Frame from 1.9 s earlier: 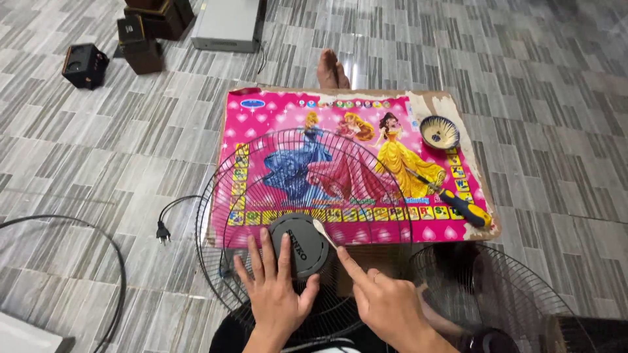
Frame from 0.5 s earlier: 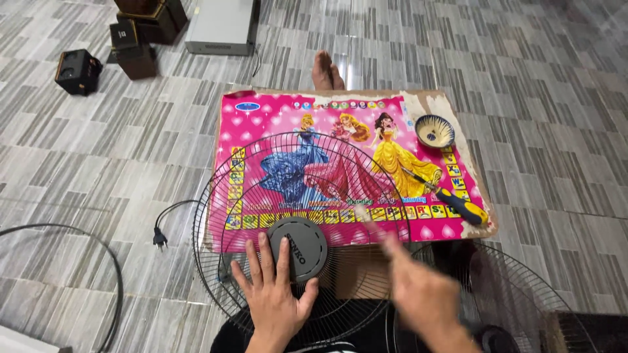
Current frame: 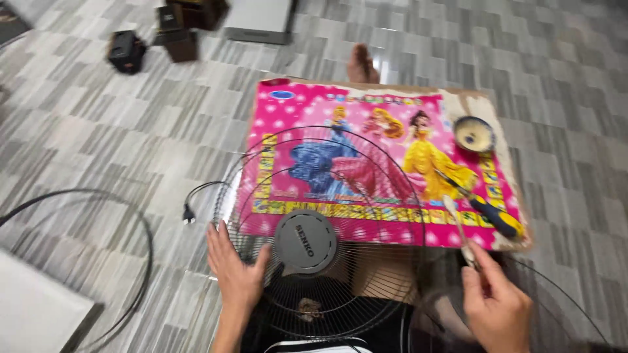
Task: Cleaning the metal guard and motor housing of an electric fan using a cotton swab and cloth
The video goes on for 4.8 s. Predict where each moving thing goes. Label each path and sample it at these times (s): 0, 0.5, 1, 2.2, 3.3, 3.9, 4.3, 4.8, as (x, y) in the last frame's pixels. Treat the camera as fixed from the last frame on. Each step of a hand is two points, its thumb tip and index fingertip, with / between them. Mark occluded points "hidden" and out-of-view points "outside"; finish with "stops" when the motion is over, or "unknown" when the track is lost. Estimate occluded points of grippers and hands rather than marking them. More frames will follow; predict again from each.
black wire fan guard with gray SENKO hub: (307, 238) (318, 240) (313, 223) (324, 239) (324, 235) stops
white toothbrush: (461, 230) (399, 211) (381, 225) (385, 223) (343, 282) (342, 230) (357, 242) (367, 263)
left hand: (269, 248)/(220, 223) (219, 246)/(221, 242) (205, 265)/(222, 278) (338, 282)/(315, 240) (349, 282)/(284, 247) stops
right hand: (470, 275)/(475, 248) (414, 248)/(413, 223) (397, 263)/(393, 235) (406, 263)/(394, 225) (379, 318)/(355, 291) (362, 274)/(348, 238) (381, 289)/(367, 250) (392, 311)/(374, 273)

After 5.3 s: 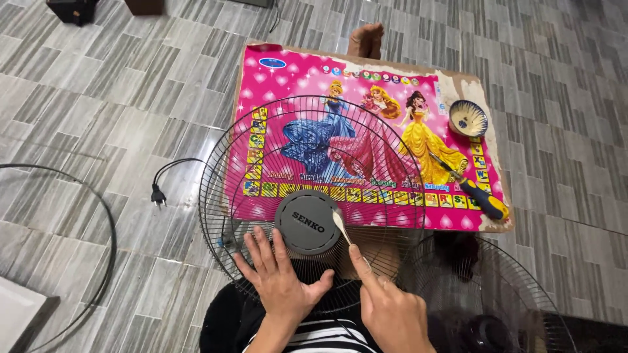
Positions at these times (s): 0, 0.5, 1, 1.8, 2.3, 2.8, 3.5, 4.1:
white toothbrush: (347, 238) (343, 230) (346, 225) (356, 233) (338, 267) (411, 250) (393, 259) (394, 284)
right hand: (372, 286)/(357, 247) (369, 280)/(353, 239) (365, 273)/(355, 233) (372, 275)/(361, 237) (372, 302)/(356, 272) (418, 293)/(418, 264) (407, 300)/(405, 274) (416, 311)/(407, 288)

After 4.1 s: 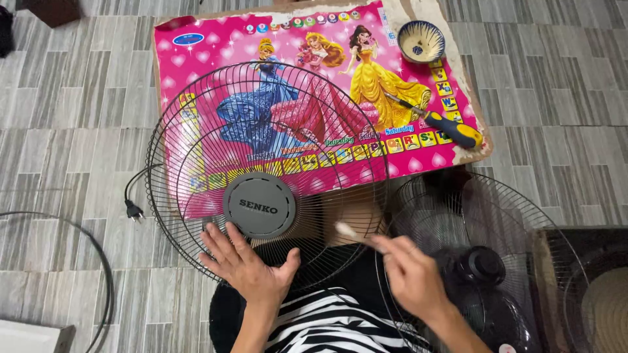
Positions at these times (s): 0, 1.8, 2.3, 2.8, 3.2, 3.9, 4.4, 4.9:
black wire fan guard with gray SENKO hub: (260, 200) (253, 205) (254, 206) (259, 209) (260, 209) (259, 200) (263, 201) (258, 213)
white toothbrush: (361, 239) hidden hidden hidden (375, 216) (377, 205) (363, 215) (394, 204)
left hand: (296, 247)/(228, 226) (290, 250)/(223, 233) (288, 252)/(217, 234) (293, 250)/(222, 230) (297, 254)/(229, 233) (299, 247)/(230, 229) (300, 248)/(232, 229) (225, 240)/(163, 229)

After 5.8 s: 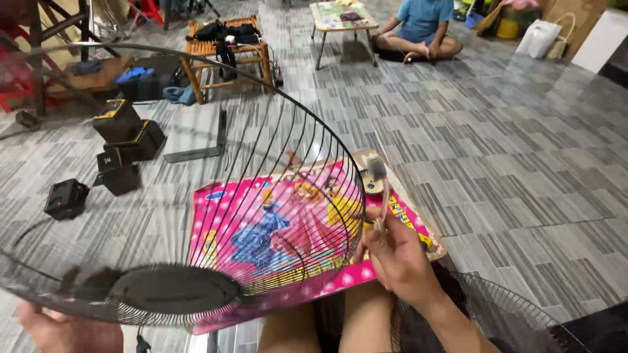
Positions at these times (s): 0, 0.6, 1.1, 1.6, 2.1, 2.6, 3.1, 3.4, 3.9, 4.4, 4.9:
black wire fan guard with gray SENKO hub: (177, 235) (302, 307) (324, 329) (311, 331) outside (318, 350) (320, 347) (318, 351) stops
white toothbrush: (384, 192) (400, 239) (360, 270) (298, 333) (327, 254) (311, 276) (311, 286) (299, 311) (328, 275) (325, 269) (298, 308)
left hand: (27, 297)/(75, 268) (180, 347)/(172, 300) outside/(200, 340) (263, 271)/(246, 228) (294, 242)/(283, 249) (296, 242)/(281, 247) (295, 242)/(283, 247) (296, 241)/(282, 248) (299, 250)/(284, 245) stops
right hand: (374, 234)/(360, 216) (409, 244)/(380, 238) (378, 295)/(366, 270) (333, 341)/(305, 322) (355, 280)/(327, 257) (341, 301)/(314, 276) (344, 303)/(314, 282) (335, 321)/(309, 299) (344, 297)/(324, 269) (343, 291)/(328, 276) (327, 328)/(311, 312)

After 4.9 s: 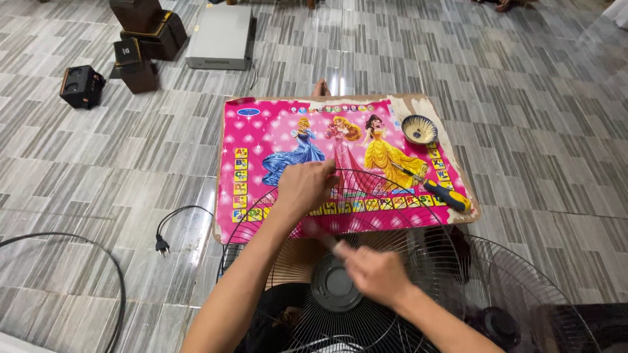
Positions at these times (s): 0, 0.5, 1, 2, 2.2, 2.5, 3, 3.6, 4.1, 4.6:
black wire fan guard with gray SENKO hub: (339, 281) (335, 287) (340, 284) (340, 284) (338, 284) (339, 285) (336, 283) (337, 284) (338, 286) (323, 287)
white toothbrush: (327, 239) (305, 261) (354, 213) (345, 217) (320, 235) (323, 233) (351, 213) (323, 236) (324, 233) (307, 255)
left hand: (336, 180)/(325, 173) (336, 176)/(322, 177) (337, 178)/(325, 173) (335, 178)/(331, 181) (332, 177)/(328, 180) (334, 179)/(328, 180) (333, 180)/(327, 180) (334, 179)/(329, 182) (331, 181)/(325, 181) (309, 182)/(300, 184)
right hand: (353, 263)/(340, 246) (341, 266)/(330, 252) (362, 241)/(355, 220) (359, 247)/(342, 229) (350, 252)/(336, 238) (351, 253)/(337, 239) (360, 237)/(347, 221) (350, 252)/(333, 238) (346, 254)/(331, 242) (341, 263)/(324, 251)

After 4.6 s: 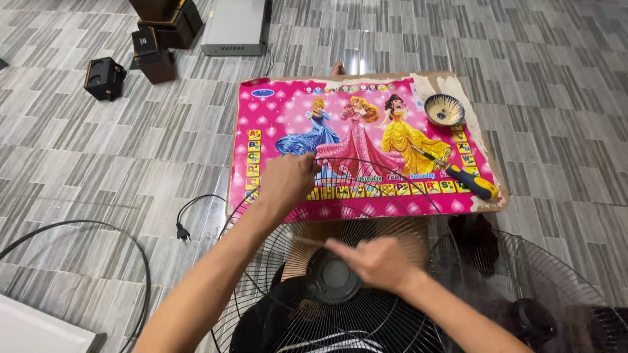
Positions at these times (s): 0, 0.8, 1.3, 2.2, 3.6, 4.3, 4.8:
black wire fan guard with gray SENKO hub: (334, 274) (336, 275) (336, 278) (324, 252) (330, 245) (323, 251) (324, 250)
white toothbrush: (316, 242) (342, 212) (365, 198) (338, 203) (377, 203) (370, 207) (373, 211)
left hand: (317, 168)/(308, 170) (317, 171)/(308, 169) (315, 174)/(306, 171) (216, 284)/(199, 251) (242, 276)/(198, 249) (221, 287)/(230, 257) (230, 316)/(222, 267)
right hand: (352, 249)/(333, 238) (366, 236)/(352, 217) (376, 223)/(360, 206) (362, 221)/(354, 201) (388, 230)/(386, 206) (381, 238)/(379, 215) (382, 239)/(382, 217)

